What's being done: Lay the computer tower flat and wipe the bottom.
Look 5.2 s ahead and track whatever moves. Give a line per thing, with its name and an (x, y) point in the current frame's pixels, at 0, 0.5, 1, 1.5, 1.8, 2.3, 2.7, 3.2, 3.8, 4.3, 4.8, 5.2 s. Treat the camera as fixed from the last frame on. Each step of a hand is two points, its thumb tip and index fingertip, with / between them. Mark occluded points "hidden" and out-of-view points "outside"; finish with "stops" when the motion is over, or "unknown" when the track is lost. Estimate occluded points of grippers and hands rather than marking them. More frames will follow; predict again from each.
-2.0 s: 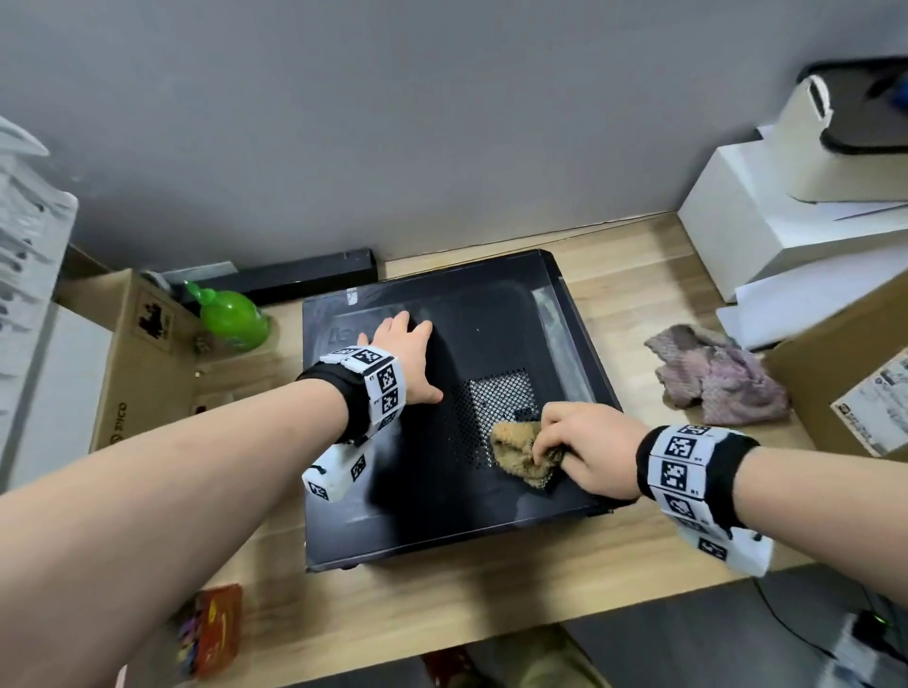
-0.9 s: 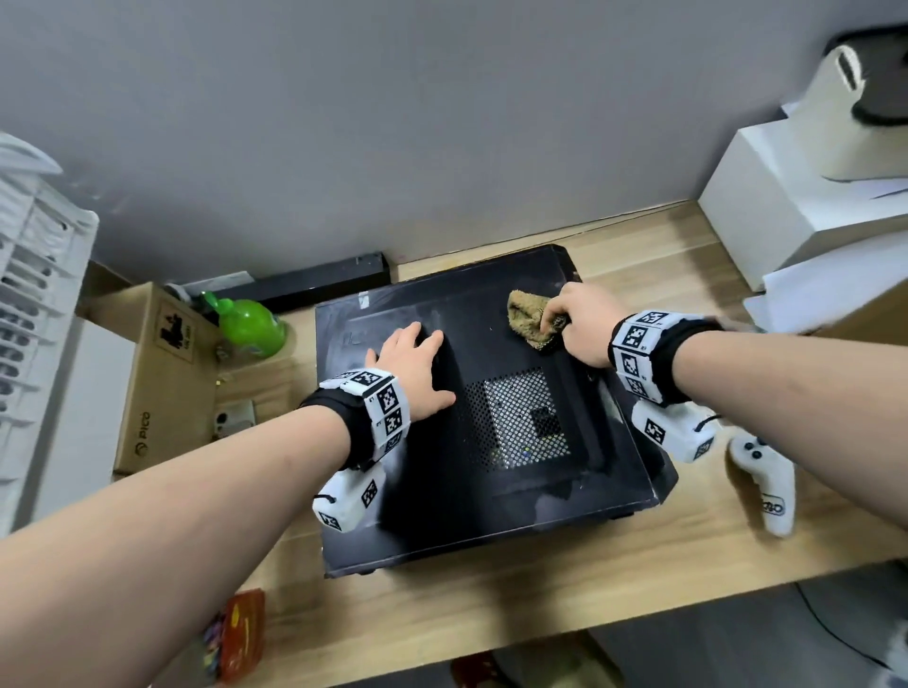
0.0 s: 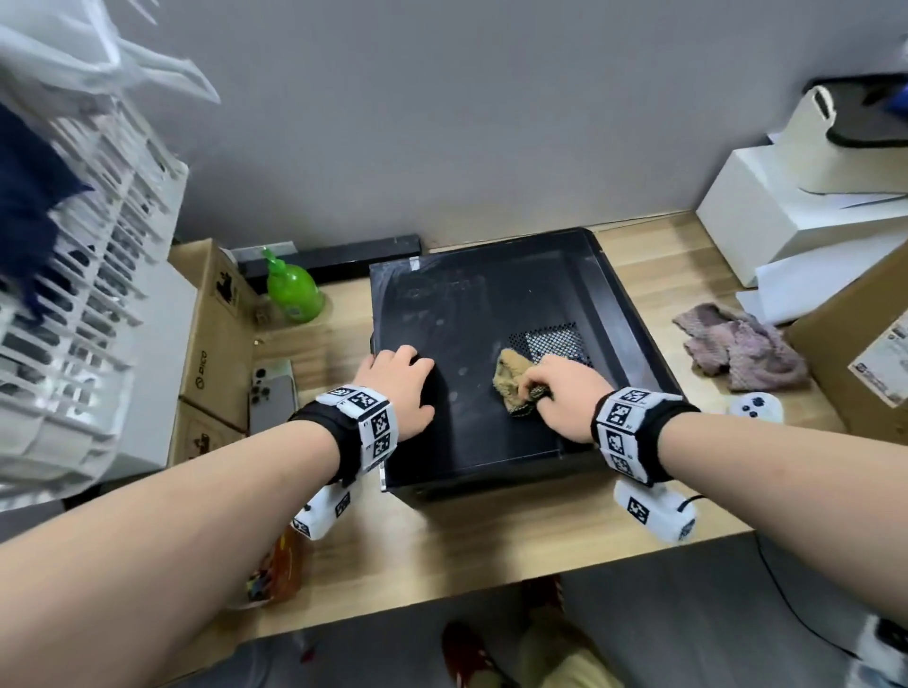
olive-brown cleaning cloth: (514, 380) (504, 435) (584, 357) (463, 258) (378, 345) (529, 302) (602, 402) (618, 474) (529, 498) (540, 496) (676, 452) (599, 475)
left hand: (432, 403)/(429, 360) (452, 383)/(444, 354) (449, 352)/(423, 320) (387, 345)/(379, 316) (357, 362)/(357, 357) (386, 371)/(381, 350) (429, 467)/(427, 419) (443, 451)/(438, 402) stops
right hand: (546, 398)/(522, 401) (534, 440)/(527, 451) (612, 359)/(600, 365) (491, 276)/(461, 257) (417, 358)/(380, 356) (553, 316)/(522, 303) (634, 434)/(598, 398) (620, 487)/(622, 481) (532, 499)/(526, 488) (542, 492)/(547, 491) (666, 466)/(664, 455) (615, 466)/(617, 464)

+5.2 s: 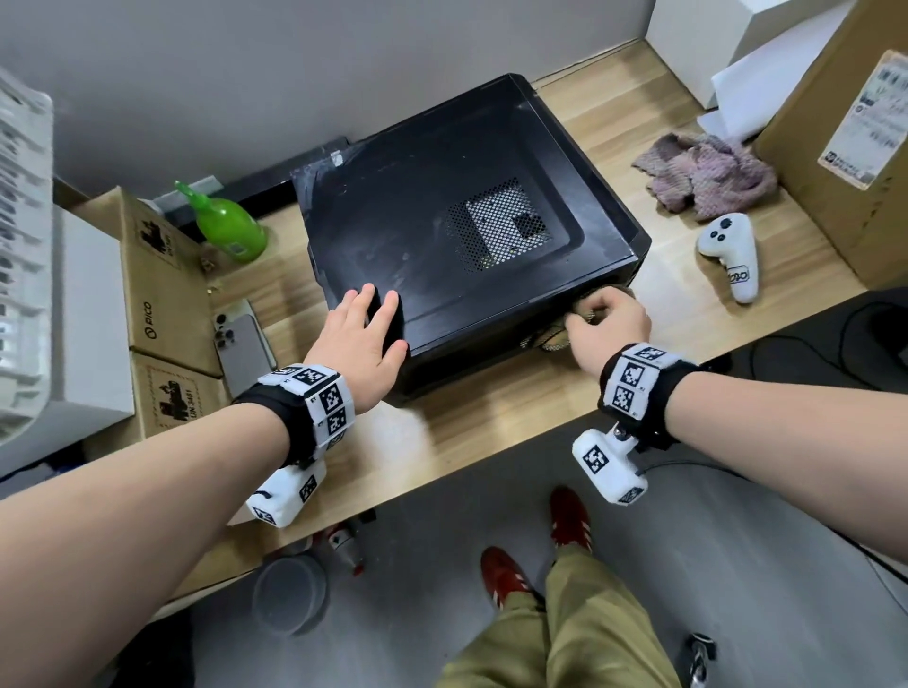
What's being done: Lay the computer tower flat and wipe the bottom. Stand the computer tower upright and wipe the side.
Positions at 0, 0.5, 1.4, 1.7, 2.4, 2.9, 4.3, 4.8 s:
black computer tower: (468, 238) (468, 238) (468, 238) (468, 238) (468, 238) (468, 238) (477, 242) (443, 174)
olive-brown cleaning cloth: (560, 328) (390, 388) (504, 381) (433, 405) (540, 393) (665, 235) (529, 108) (532, 27)
left hand: (399, 337)/(388, 290) (351, 357)/(379, 300) (359, 364)/(380, 303) (354, 364)/(376, 304) (384, 354)/(384, 310) (365, 291)/(332, 279) (304, 136)/(306, 144) (198, 11)/(228, 82)
right hand: (575, 315)/(577, 313) (386, 399)/(379, 399) (528, 365)/(536, 363) (458, 390)/(471, 389) (527, 385)/(540, 380) (667, 212)/(667, 216) (487, 64)/(511, 95) outside

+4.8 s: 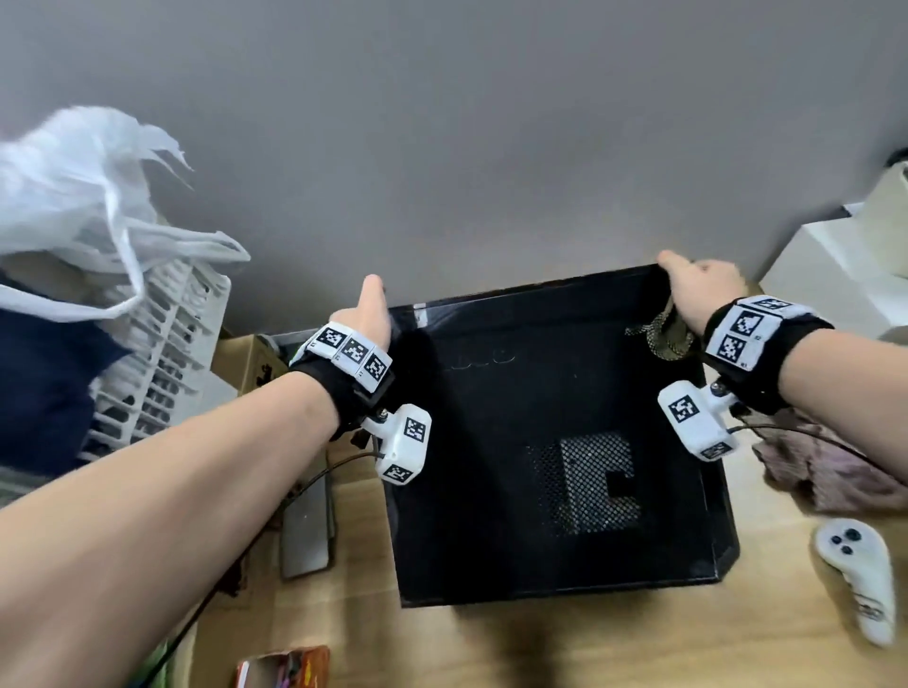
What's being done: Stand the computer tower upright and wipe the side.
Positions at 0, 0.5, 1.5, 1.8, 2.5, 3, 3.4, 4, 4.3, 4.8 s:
black computer tower: (553, 440) (552, 496) (568, 576) (570, 564) (560, 504) (584, 511) (507, 508) (512, 500) stops
olive-brown cleaning cloth: (667, 332) (745, 439) (900, 616) (824, 499) (834, 534) (876, 596) (733, 685) (732, 581) (639, 578) (610, 590)
left hand: (378, 287)/(382, 332) (324, 399)/(340, 407) (327, 615)/(307, 581) (366, 632)/(362, 667) (560, 533)/(541, 567) (554, 517)/(554, 550) (449, 489)/(435, 491) (674, 589)/(515, 483) (604, 514)/(533, 454) (604, 491)/(545, 442)
right hand: (662, 257)/(666, 294) (803, 340)/(774, 371) (836, 484)/(824, 468) (733, 429)/(731, 368) (738, 441)/(780, 461) (762, 495)/(824, 525) (631, 612)/(683, 624) (693, 517)/(711, 536) (646, 550)/(670, 482) (611, 588)/(603, 539)

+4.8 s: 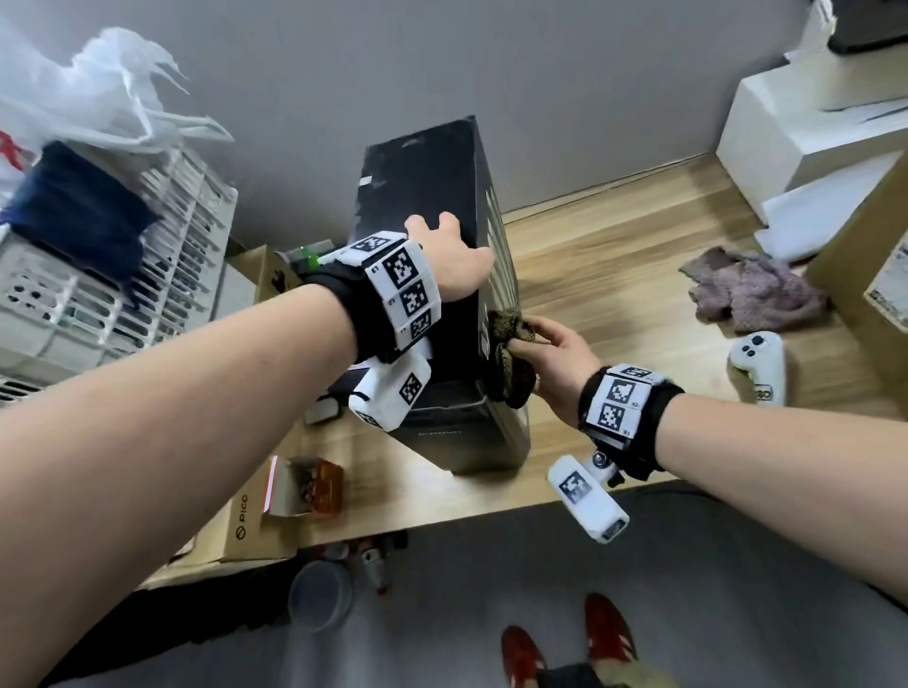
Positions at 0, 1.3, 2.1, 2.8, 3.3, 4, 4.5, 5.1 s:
olive-brown cleaning cloth: (511, 355) (523, 390) (507, 351) (523, 388) (510, 348) (508, 310) (529, 383) (514, 299)
left hand: (476, 255)/(445, 238) (474, 249)/(445, 226) (476, 254)/(445, 224) (470, 281)/(451, 206) (447, 267)/(445, 211) (469, 234)/(456, 149) stops
right hand: (508, 349)/(508, 323) (523, 382)/(516, 371) (504, 338)/(504, 326) (521, 380)/(518, 369) (505, 330)/(501, 314) (511, 296)/(505, 278) (532, 376)/(530, 374) (518, 292)/(510, 282)

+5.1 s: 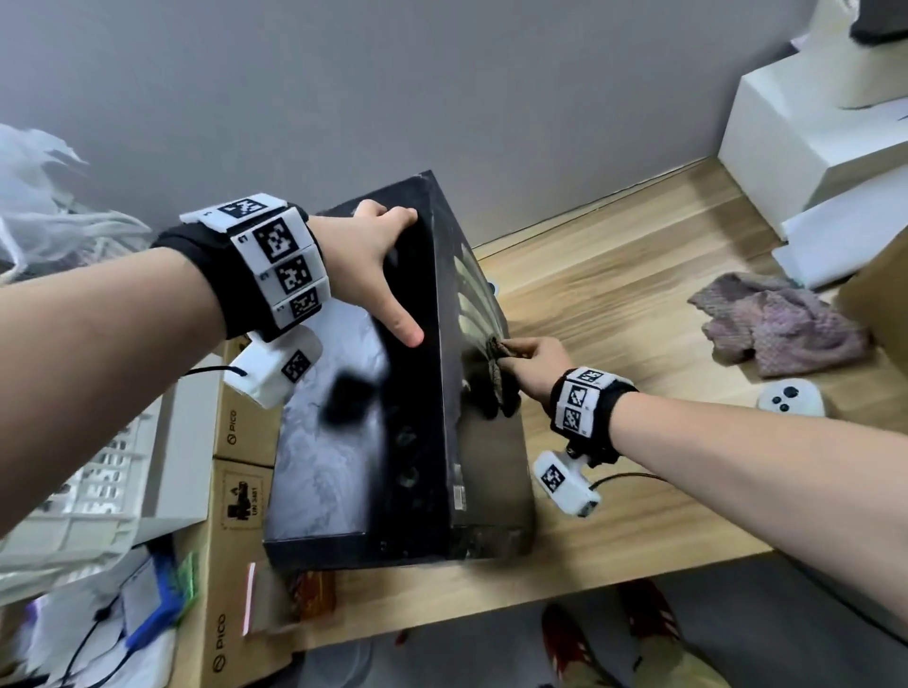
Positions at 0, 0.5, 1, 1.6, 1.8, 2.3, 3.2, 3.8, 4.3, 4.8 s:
olive-brown cleaning cloth: (501, 372) (475, 371) (472, 404) (466, 320) (484, 345) (507, 366) (503, 339) (443, 217) (483, 291) (510, 361)
right hand: (505, 366)/(496, 350) (479, 378)/(451, 345) (481, 428)/(445, 396) (467, 345)/(446, 307) (481, 326)/(471, 303) (500, 350)/(490, 333) (494, 318)/(484, 313) (451, 229)/(428, 197) (486, 279)/(469, 274) (508, 363)/(499, 361)

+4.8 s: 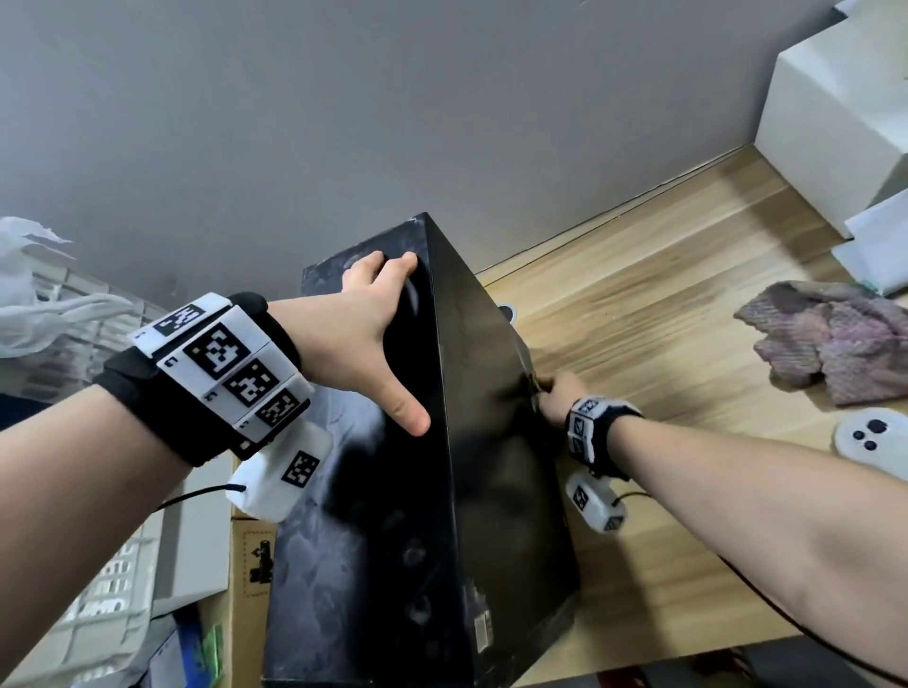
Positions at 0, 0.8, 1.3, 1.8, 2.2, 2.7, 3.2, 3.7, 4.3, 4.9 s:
black computer tower: (418, 461) (424, 454) (423, 480) (428, 481) (428, 482) (409, 489) (391, 525) (367, 591) stops
olive-brown cleaning cloth: (538, 397) (527, 360) (537, 426) (525, 405) (488, 392) (477, 410) outside (364, 400) (311, 420) (262, 527)
left hand: (431, 437)/(418, 256) (428, 435)/(423, 255) (428, 437)/(421, 255) (424, 432)/(413, 255) (427, 432)/(413, 256) (422, 431)/(382, 306) (278, 445)/(283, 457) (244, 608)/(278, 626) (243, 638)/(297, 596) outside/(288, 672)
right hand: (535, 400)/(525, 398) (530, 363)/(520, 357) (537, 415)/(524, 395) (522, 393)/(506, 376) (501, 421)/(463, 387) (484, 434)/(452, 397) outside (379, 424)/(379, 420) (328, 437)/(312, 438) (272, 539)/(251, 549)

